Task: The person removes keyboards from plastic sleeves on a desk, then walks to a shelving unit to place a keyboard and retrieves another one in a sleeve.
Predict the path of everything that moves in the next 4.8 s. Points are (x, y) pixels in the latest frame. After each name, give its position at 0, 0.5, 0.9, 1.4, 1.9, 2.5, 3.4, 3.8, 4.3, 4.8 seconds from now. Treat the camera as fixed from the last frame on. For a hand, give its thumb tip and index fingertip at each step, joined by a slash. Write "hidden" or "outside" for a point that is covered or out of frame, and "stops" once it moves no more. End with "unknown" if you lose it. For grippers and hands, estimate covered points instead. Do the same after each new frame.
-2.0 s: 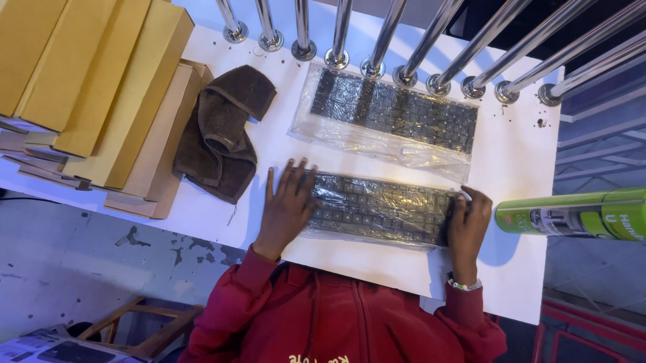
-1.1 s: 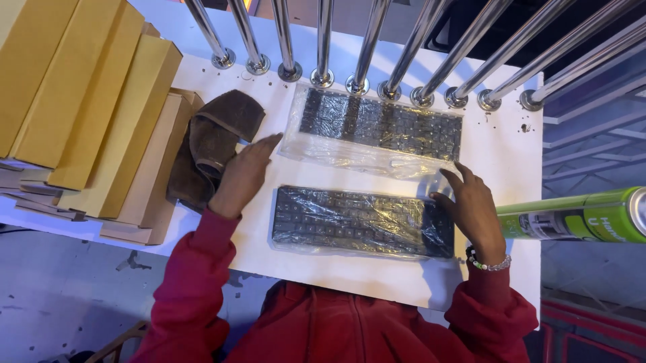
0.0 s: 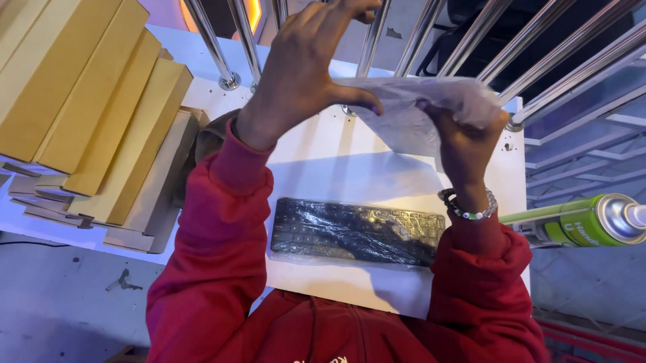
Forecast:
black keyboard with silver back in clear plastic sleeve: (414, 109) (392, 112) (386, 111) (386, 120) (384, 138) (370, 119) (363, 158) (363, 163) (356, 163) (355, 166)
left hand: (390, 114)/(376, 9) (377, 51)/(367, 36) (374, 45)/(373, 30) (366, 65)/(363, 63) (436, 68)/(437, 72) (407, 58)/(399, 47) (292, 143)/(296, 122) (285, 143)/(288, 139) (275, 139)/(294, 129) (277, 143)/(272, 151)
right hand: (420, 103)/(440, 108) (451, 74)/(481, 61) (452, 53)/(471, 43) (464, 67)/(457, 71) (467, 64)/(460, 89) (452, 125)/(457, 90) (430, 149)/(437, 138) (447, 149)/(430, 146) (437, 170)/(423, 164) (425, 165)/(419, 148)

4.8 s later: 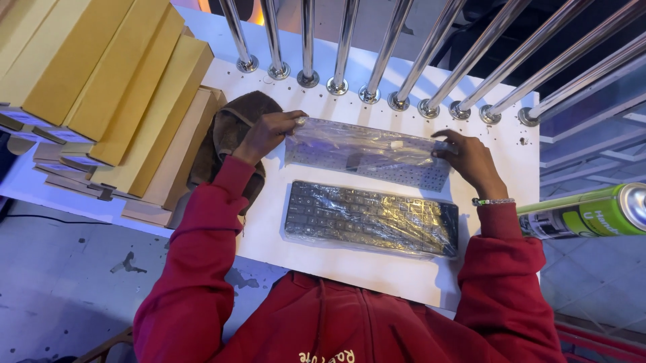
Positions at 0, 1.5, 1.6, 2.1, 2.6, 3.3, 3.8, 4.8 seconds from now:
black keyboard with silver back in clear plastic sleeve: (368, 155) (367, 156) (366, 157) (369, 159) (370, 166) (371, 155) (372, 156) (372, 224)
left hand: (292, 128)/(288, 135) (285, 138)/(296, 142) (289, 144)/(296, 143) (285, 153)/(294, 149) (288, 162)/(281, 161) (288, 150)/(296, 144) (293, 141)/(289, 119) (290, 225)/(290, 229)
right hand: (440, 156)/(434, 139) (439, 154)/(440, 148) (439, 154)/(441, 148) (448, 159)/(445, 150) (472, 174)/(437, 172) (471, 177)/(458, 177) (472, 183)/(454, 183) (462, 261)/(434, 233)

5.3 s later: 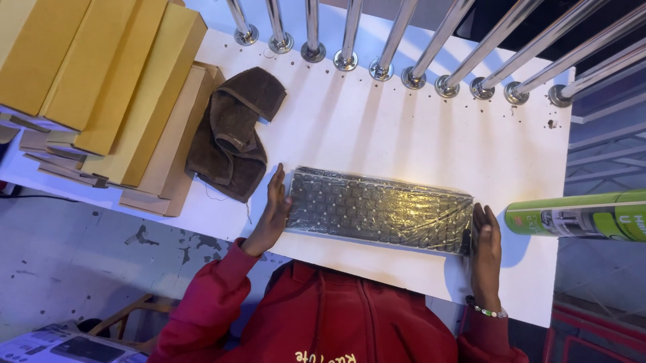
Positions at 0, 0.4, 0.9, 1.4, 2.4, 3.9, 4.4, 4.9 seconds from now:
black keyboard with silver back in clear plastic sleeve: (380, 211) (382, 208) (380, 208) (378, 205) (385, 262) outside outside outside
left hand: (289, 199)/(281, 168) (304, 180)/(301, 156) (321, 179)/(315, 159) (342, 203)/(348, 166) (349, 302)/(348, 240) outside outside outside
right hand: (487, 227)/(488, 207) (465, 217)/(479, 193) (461, 218)/(479, 196) (411, 269)/(388, 270) (363, 282)/(358, 275) outside outside outside

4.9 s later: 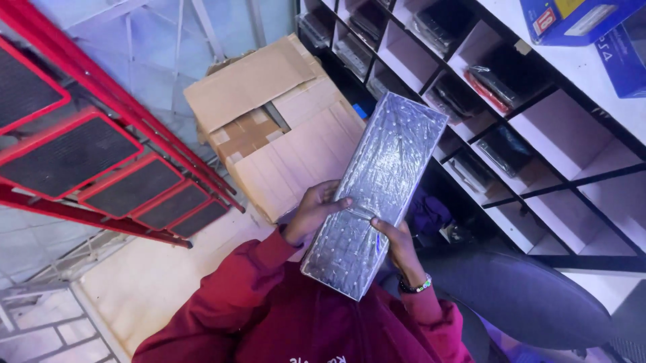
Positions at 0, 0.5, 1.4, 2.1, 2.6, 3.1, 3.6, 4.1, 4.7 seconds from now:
black keyboard with silver back in clear plastic sleeve: (376, 194) (379, 169) (375, 108) (376, 82) (376, 74) (382, 77) (397, 77) (406, 87) (409, 70)
left hand: (357, 202)/(350, 179) (365, 174)/(360, 154) (327, 139)/(337, 132) (349, 92)/(346, 86) (338, 78)/(337, 78) (355, 83)/(354, 79) (383, 83)/(384, 84) (396, 80)/(386, 89) (416, 86)/(379, 58)
right hand: (370, 218)/(374, 206) (373, 187)/(378, 180) (373, 117)/(373, 118) (386, 79)/(386, 84) (384, 66)/(383, 75) (394, 72)/(393, 80) (393, 88)/(393, 91) (382, 119)/(385, 121) (382, 129)/(386, 126)

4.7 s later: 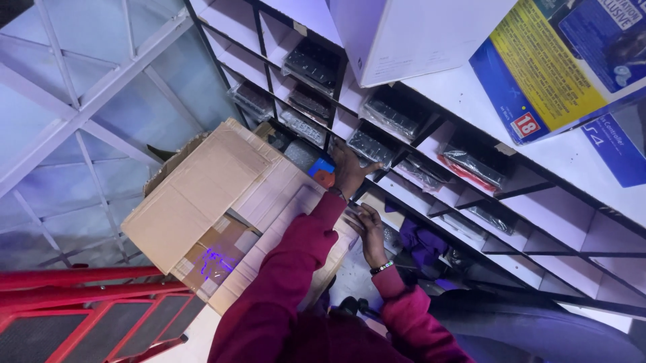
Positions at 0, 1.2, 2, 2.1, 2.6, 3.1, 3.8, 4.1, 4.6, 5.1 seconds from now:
stack of plastic-wrapped keyboards: (423, 171) (423, 171) (423, 171) (423, 171) (423, 171) (422, 169) (430, 225) (426, 244) (419, 245) (422, 249)
pink keyboard with dark keys: hidden hidden hidden hidden hidden hidden (457, 218) (457, 218) (433, 207) (432, 214)
left hand: (384, 164)/(335, 137) (332, 203)/(320, 181) (212, 300)/(208, 286) (214, 307)/(212, 293) (250, 296)/(249, 280) (288, 297)/(291, 280) (343, 256)/(352, 242) (390, 192)/(391, 198) (404, 204)/(383, 181) (401, 197)/(398, 181)
right hand: (360, 214)/(363, 204) (437, 191)/(443, 185) (427, 187)/(432, 186) (423, 186)/(430, 185) (440, 173)/(439, 175) (434, 164)/(436, 169) (420, 223)/(418, 228) (411, 256)/(408, 257) (447, 210)/(445, 211) (434, 225)/(441, 213)

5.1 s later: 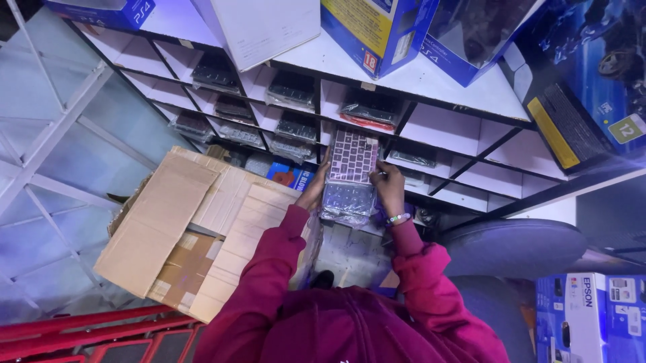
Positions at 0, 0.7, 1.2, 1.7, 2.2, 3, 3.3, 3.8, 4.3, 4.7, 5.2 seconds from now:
stack of plastic-wrapped keyboards: (350, 186) (349, 185) (349, 181) (349, 180) (351, 181) (346, 219) (353, 257) (405, 328) outside outside outside
pink keyboard with dark keys: (354, 157) (353, 158) (348, 171) (344, 170) (349, 174) (342, 229) (350, 270) (403, 339) outside outside hidden
left hand: (330, 154)/(329, 145) (329, 153)/(332, 154) (337, 167)/(334, 166) (326, 163)/(328, 168) (338, 163)/(326, 153) (340, 241)/(319, 203) (350, 279)/(323, 234) (370, 353)/(360, 287) outside outside outside
right hand: (370, 172)/(374, 162) (359, 177)/(376, 170) (357, 208)/(369, 187) (355, 197)/(364, 181) (375, 185)/(393, 179) (345, 217)/(352, 203) (353, 251)/(358, 232) (409, 309)/(416, 291) outside outside outside

